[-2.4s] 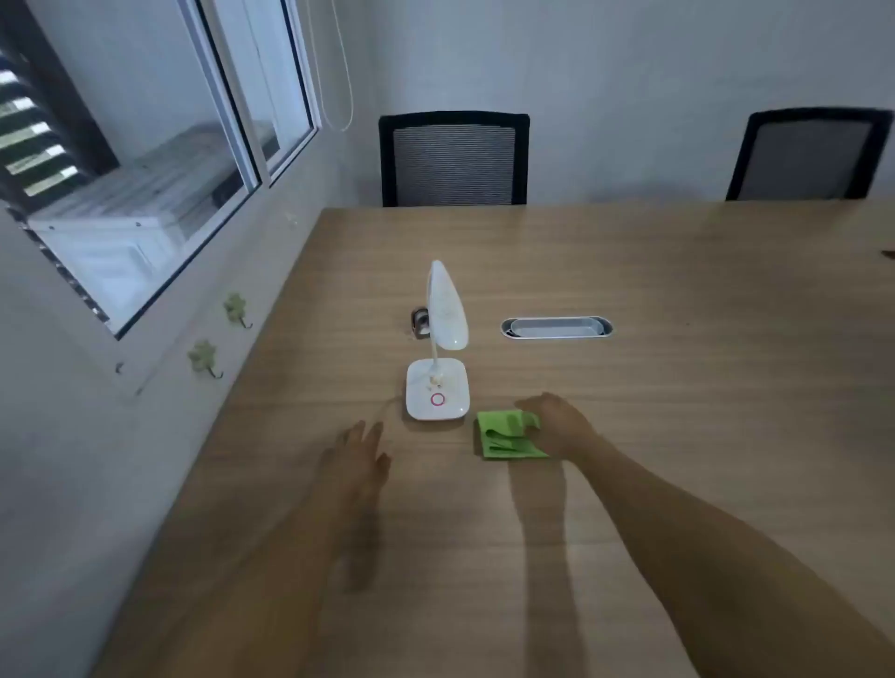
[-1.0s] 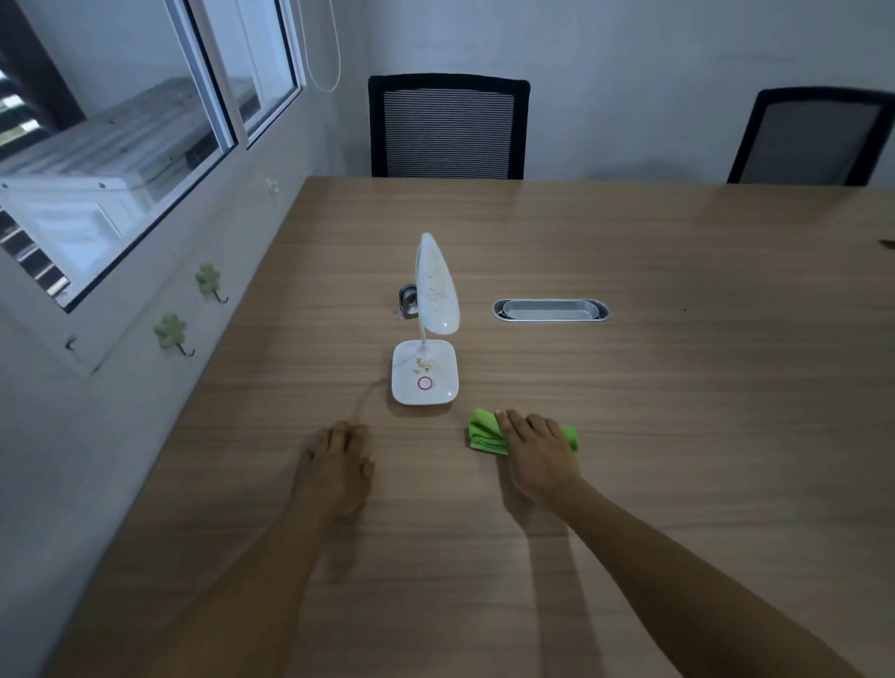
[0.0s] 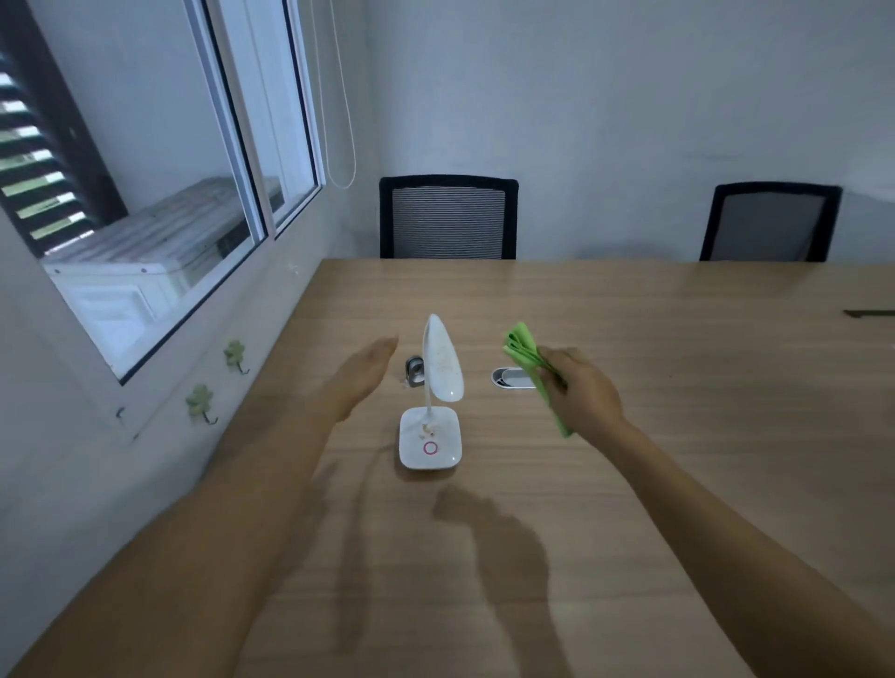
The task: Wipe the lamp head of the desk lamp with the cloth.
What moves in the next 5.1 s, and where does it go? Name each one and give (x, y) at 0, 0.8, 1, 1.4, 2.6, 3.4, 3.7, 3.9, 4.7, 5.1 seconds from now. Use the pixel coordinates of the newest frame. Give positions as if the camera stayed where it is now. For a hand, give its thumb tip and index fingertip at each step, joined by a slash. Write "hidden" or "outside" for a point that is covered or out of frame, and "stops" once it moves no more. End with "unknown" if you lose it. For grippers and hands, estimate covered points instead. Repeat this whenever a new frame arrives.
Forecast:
green cloth: (534, 369) (456, 403) (463, 361) (448, 424) (466, 375) (485, 345) (496, 420) (480, 349) (499, 416) (517, 446)
left hand: (399, 335)/(391, 337) (448, 326)/(450, 319) (446, 330)/(451, 322) (447, 326)/(448, 320) (441, 317)/(442, 319) (435, 320)/(434, 320) (442, 315)/(437, 320) (433, 330)/(436, 326) (435, 313)/(439, 318) (400, 381)/(395, 368)
right hand: (544, 367)/(539, 349) (492, 395)/(457, 380) (496, 365)/(468, 341) (483, 414)/(446, 400) (474, 368)/(444, 345) (485, 337)/(470, 315) (495, 409)/(464, 386) (483, 345)/(464, 318) (499, 409)/(473, 381) (511, 431)/(502, 411)

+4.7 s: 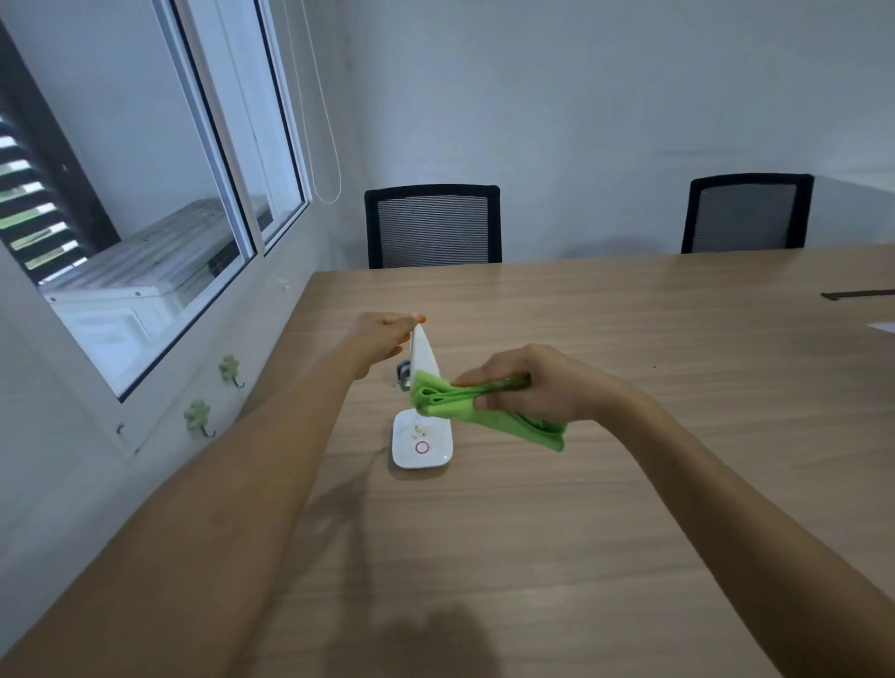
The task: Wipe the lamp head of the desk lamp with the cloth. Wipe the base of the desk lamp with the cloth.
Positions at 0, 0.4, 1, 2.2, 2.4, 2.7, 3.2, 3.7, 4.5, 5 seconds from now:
green cloth: (478, 408) (504, 439) (442, 425) (426, 434) (421, 431) (418, 428) (408, 430) (387, 436) (453, 430) (443, 426)
left hand: (418, 316)/(423, 321) (389, 384)/(385, 372) (398, 460)/(396, 450) (374, 460)/(378, 451) (333, 485)/(324, 462) (326, 493)/(323, 469) stops
right hand: (477, 401)/(452, 377) (497, 425)/(488, 407) (457, 428)/(452, 419) (446, 439)/(434, 427) (438, 438)/(431, 429) (440, 437)/(428, 426) (421, 440)/(418, 423) (412, 480)/(403, 460) (467, 444)/(468, 429) (461, 436)/(457, 423)

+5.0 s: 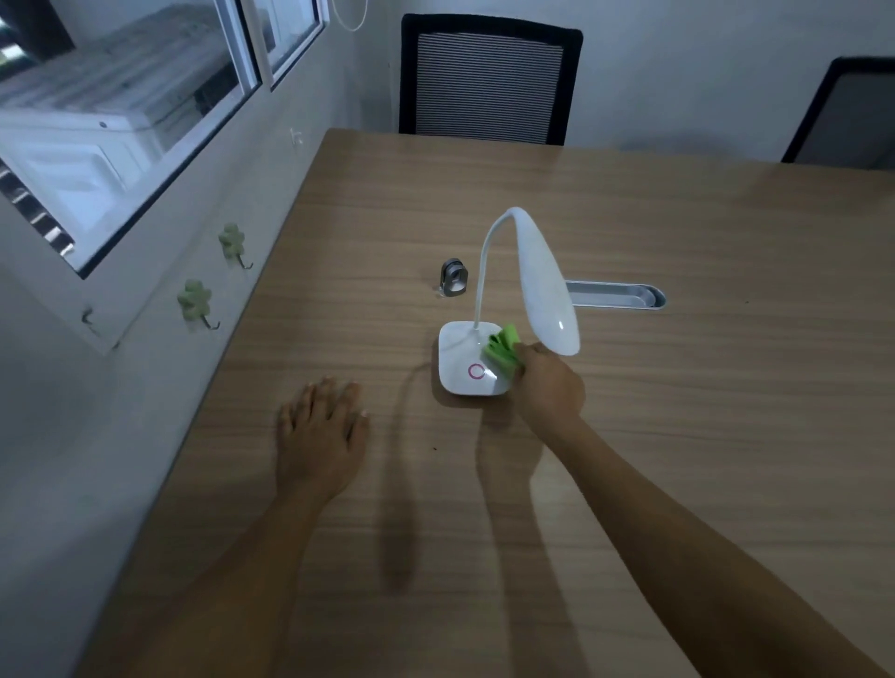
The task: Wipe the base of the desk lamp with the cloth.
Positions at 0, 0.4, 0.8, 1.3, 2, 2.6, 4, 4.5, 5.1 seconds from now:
green cloth: (505, 351) (496, 337) (484, 349) (512, 346) (450, 357) (461, 352) (442, 330) (435, 383) (440, 321)
right hand: (528, 366)/(522, 348) (520, 362)/(517, 352) (508, 366)/(502, 354) (529, 361)/(527, 350) (472, 379)/(464, 373) (462, 370)/(473, 347) (455, 352)/(461, 334) (453, 393)/(446, 373) (447, 342)/(454, 326)

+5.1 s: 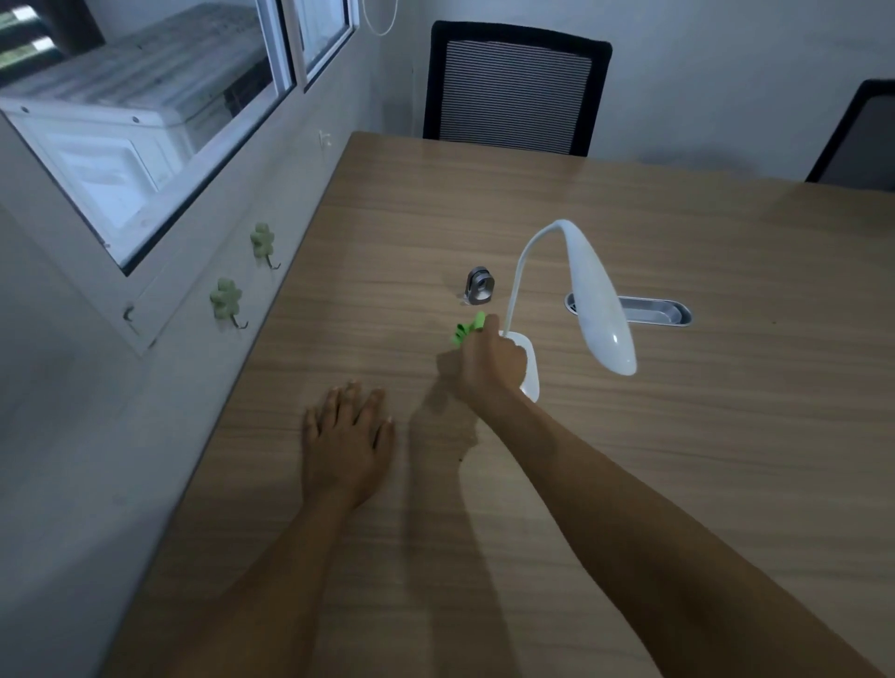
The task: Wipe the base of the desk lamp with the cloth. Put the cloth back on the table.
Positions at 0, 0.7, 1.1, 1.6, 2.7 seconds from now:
green cloth: (470, 330) (493, 396) (524, 366) (554, 377) (615, 426)
right hand: (476, 352)/(483, 336) (506, 416)/(507, 399) (533, 372)/(541, 362) (565, 387)/(570, 383) (590, 461)/(585, 413)

